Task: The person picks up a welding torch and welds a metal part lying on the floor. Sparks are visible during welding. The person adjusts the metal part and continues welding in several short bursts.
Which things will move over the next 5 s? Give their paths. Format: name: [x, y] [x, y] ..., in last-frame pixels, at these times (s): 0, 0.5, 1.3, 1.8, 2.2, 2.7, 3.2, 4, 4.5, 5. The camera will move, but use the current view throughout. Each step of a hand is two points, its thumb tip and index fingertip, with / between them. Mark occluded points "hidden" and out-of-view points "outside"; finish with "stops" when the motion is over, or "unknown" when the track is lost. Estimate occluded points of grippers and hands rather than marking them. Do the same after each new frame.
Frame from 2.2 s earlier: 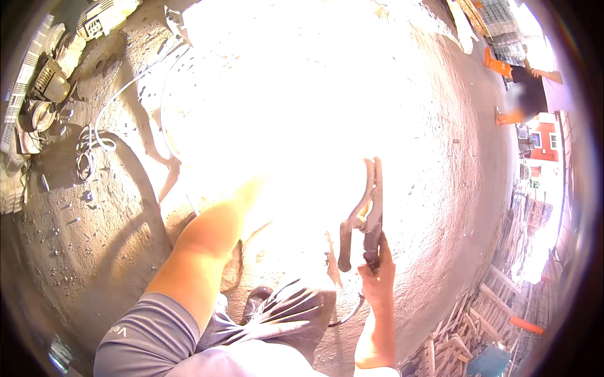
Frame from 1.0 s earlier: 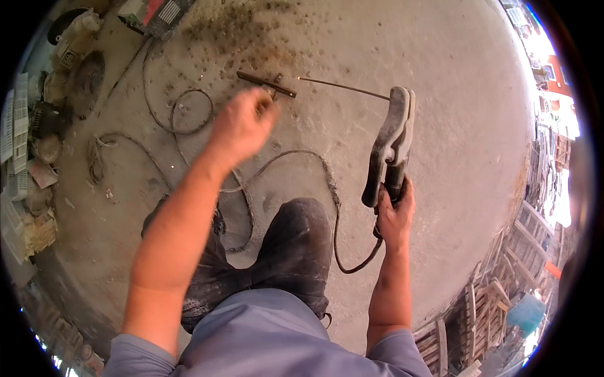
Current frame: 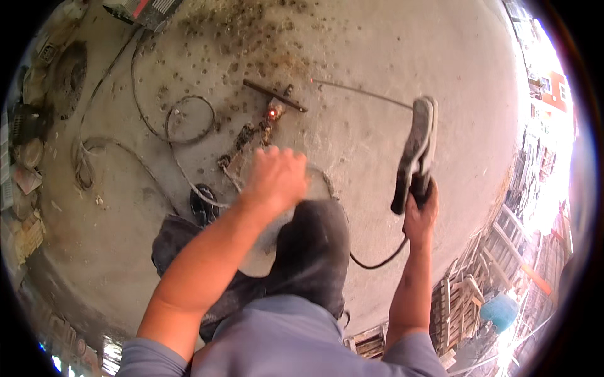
welding electrode holder with rod: [417, 156] [389, 123] [383, 128] [388, 129] [384, 128] [381, 127] [380, 127] [379, 131] [376, 130] [373, 132]
left hand: [304, 179]/[293, 168] [258, 193]/[244, 176] [325, 199]/[320, 182] [323, 197]/[317, 184] [325, 198]/[320, 183] [326, 198]/[317, 182] [326, 197]/[317, 181] [329, 199]/[320, 181] stops
right hand: [409, 190]/[424, 175] [388, 155]/[397, 140] [382, 161]/[396, 143] [386, 160]/[398, 145] [383, 159]/[396, 143] [382, 159]/[395, 141] [382, 159]/[395, 142] [382, 163]/[396, 144] stops

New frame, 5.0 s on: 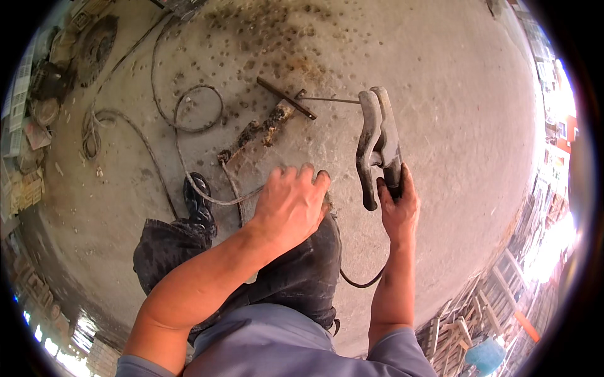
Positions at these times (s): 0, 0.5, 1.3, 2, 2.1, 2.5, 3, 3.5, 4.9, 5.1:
welding electrode holder with rod: [380, 146] [378, 147] [379, 145] [378, 139] [384, 137] [391, 152] [376, 159] [372, 154] [390, 148] [360, 164]
left hand: [322, 207]/[317, 183] [322, 207]/[318, 183] [321, 208]/[318, 180] [322, 206]/[321, 176] [322, 206]/[320, 175] [323, 207]/[320, 182] [328, 209]/[318, 193] [325, 214]/[318, 194] stops
right hand: [381, 181]/[400, 164] [380, 181]/[399, 162] [383, 180]/[401, 161] [384, 174]/[402, 155] [386, 174]/[404, 155] [392, 190]/[411, 168] [384, 201]/[403, 174] [384, 196]/[402, 167] [391, 188]/[405, 163] [381, 199]/[396, 165]

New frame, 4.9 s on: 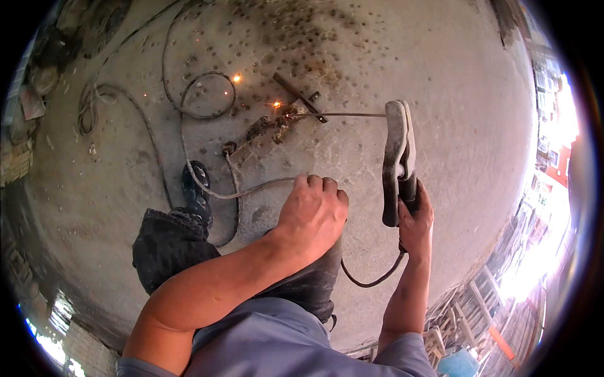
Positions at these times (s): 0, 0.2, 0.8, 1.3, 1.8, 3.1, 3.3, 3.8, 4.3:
welding electrode holder with rod: [400, 162] [372, 174] [393, 161] [428, 175] [397, 160] [418, 168] [413, 170] [405, 158] [395, 151]
left hand: [337, 217]/[330, 200] [338, 219]/[331, 203] [336, 225]/[331, 209] [335, 225]/[332, 214] [334, 225]/[331, 214] [334, 224]/[334, 217] [333, 225]/[332, 213] [334, 231]/[332, 214] [333, 231]/[329, 213]
right hand: [397, 200]/[411, 178] [387, 209]/[405, 179] [397, 200]/[412, 175] [415, 195]/[416, 191] [396, 200]/[413, 176] [412, 207]/[429, 188] [406, 210]/[424, 190] [397, 195]/[415, 180] [389, 188]/[407, 174]

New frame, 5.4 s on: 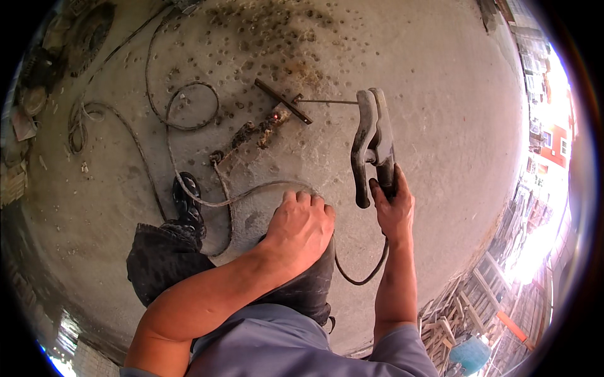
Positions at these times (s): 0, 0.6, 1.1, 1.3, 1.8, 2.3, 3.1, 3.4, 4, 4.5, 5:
welding electrode holder with rod: [375, 146] [374, 147] [370, 148] [375, 149] [375, 148] [365, 154] [363, 152] [362, 154] [360, 157] [376, 150] [377, 163]
right hand: [374, 183]/[393, 166] [375, 182]/[394, 163] [373, 184]/[392, 165] [374, 186]/[394, 167] [373, 188]/[393, 167] [369, 190]/[388, 169] [368, 193]/[388, 170] [366, 195]/[388, 172] [365, 193]/[384, 171] [370, 190]/[391, 169] [374, 201]/[394, 183]

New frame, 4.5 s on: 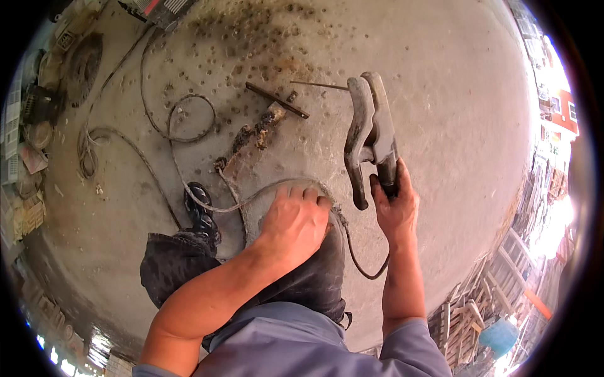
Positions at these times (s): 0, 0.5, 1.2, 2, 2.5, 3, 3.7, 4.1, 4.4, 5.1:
welding electrode holder with rod: [372, 138] [376, 151] [361, 202] [377, 207] [407, 199] [434, 228] [422, 223] [434, 211] [425, 188] [371, 161]
left hand: [324, 223]/[315, 209] [319, 220]/[310, 204] [312, 134]/[334, 149] [333, 157]/[355, 169] [354, 204]/[350, 213] [259, 116]/[274, 91] [275, 139]/[284, 116] [256, 89]/[243, 89] [270, 95]/[252, 89] [270, 97]/[243, 81]
right hand: [370, 181]/[391, 156] [377, 191]/[397, 170] [356, 240]/[373, 215] [351, 254]/[382, 209] [388, 242]/[412, 200] [421, 255]/[428, 230] [414, 248]/[423, 225] [433, 223]/[421, 212] [407, 208]/[416, 193] [363, 189]/[387, 165]

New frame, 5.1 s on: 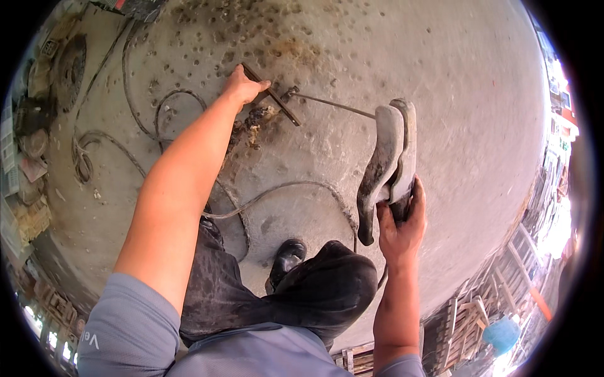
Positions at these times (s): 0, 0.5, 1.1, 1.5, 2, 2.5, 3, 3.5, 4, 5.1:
welding electrode holder with rod: [392, 168] [386, 163] [391, 161] [400, 168] [386, 169] [385, 171] [379, 172] [376, 172] stops
right hand: [380, 202]/[410, 173] [378, 200]/[409, 167] [382, 201]/[414, 168] [386, 203]/[416, 176] [376, 203]/[407, 177] [374, 205]/[403, 179] [371, 206]/[398, 179] stops

